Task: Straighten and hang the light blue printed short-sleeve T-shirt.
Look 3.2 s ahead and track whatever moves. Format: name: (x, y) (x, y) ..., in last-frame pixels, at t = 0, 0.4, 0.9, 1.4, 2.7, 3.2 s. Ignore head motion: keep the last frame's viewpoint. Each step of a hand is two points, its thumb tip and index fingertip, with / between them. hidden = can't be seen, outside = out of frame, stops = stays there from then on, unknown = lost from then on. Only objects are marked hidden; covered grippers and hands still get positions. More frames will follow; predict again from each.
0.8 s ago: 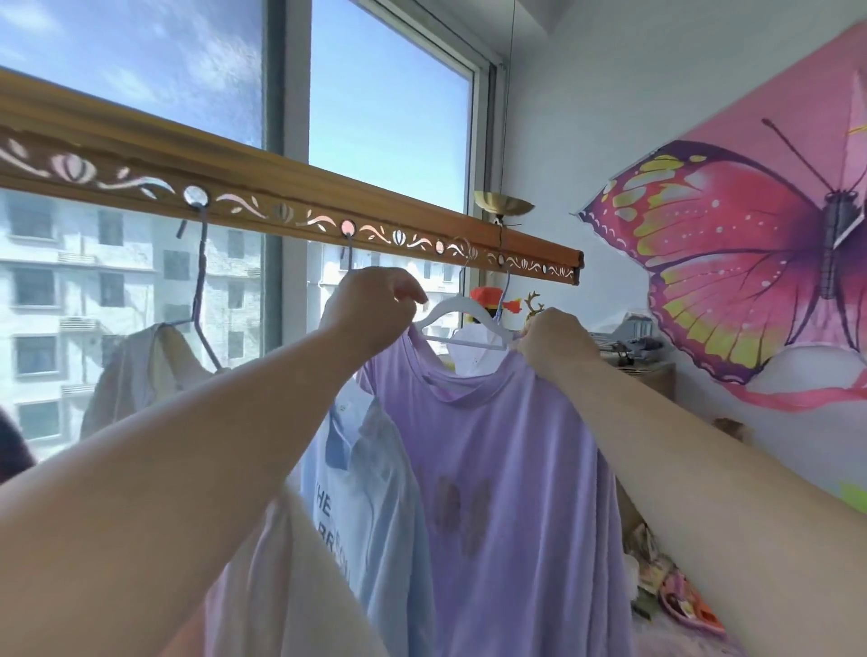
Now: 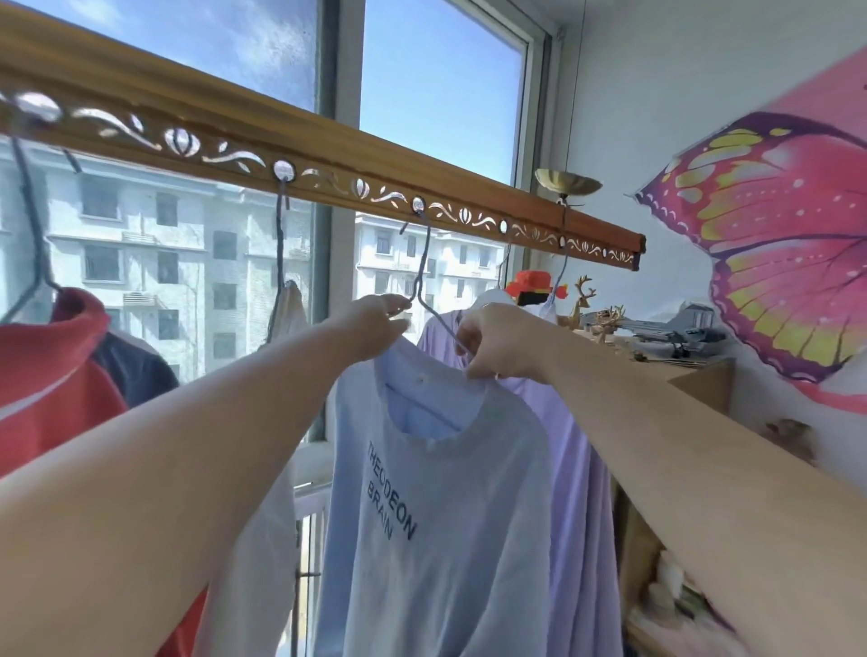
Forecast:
light blue printed T-shirt on hanger: (433, 522) (447, 526) (457, 519) (444, 521) (445, 522) (429, 521)
white lace-trim top on hanger: (542, 312) hidden hidden hidden hidden (714, 458)
left hand: (407, 319)/(409, 305) (384, 321)/(397, 307) (390, 328)/(401, 325) (355, 348)/(356, 345) (454, 275)/(431, 268) (613, 310)/(572, 319)
right hand: (470, 374)/(460, 360) (478, 369)/(486, 358) (513, 356)/(523, 353) (481, 333)/(491, 341) (578, 313)/(572, 323) (600, 336)/(606, 325)

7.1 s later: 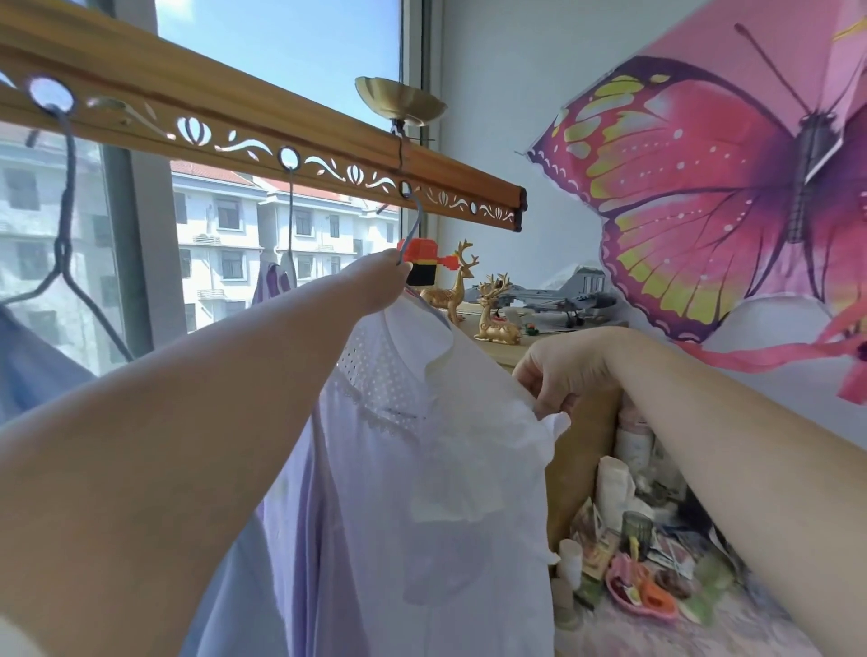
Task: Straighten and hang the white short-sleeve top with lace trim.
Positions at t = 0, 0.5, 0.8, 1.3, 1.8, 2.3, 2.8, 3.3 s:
white lace-trim top on hanger: (440, 488) (448, 496) (434, 487) (452, 483) (459, 475) (409, 470) (441, 483) (478, 488)
left hand: (395, 252)/(381, 252) (422, 254)/(424, 259) (418, 267)/(404, 261) (412, 259)/(407, 272) (347, 317)/(361, 301) (380, 325)/(372, 319) (424, 304)/(444, 306) (372, 284)/(405, 284)

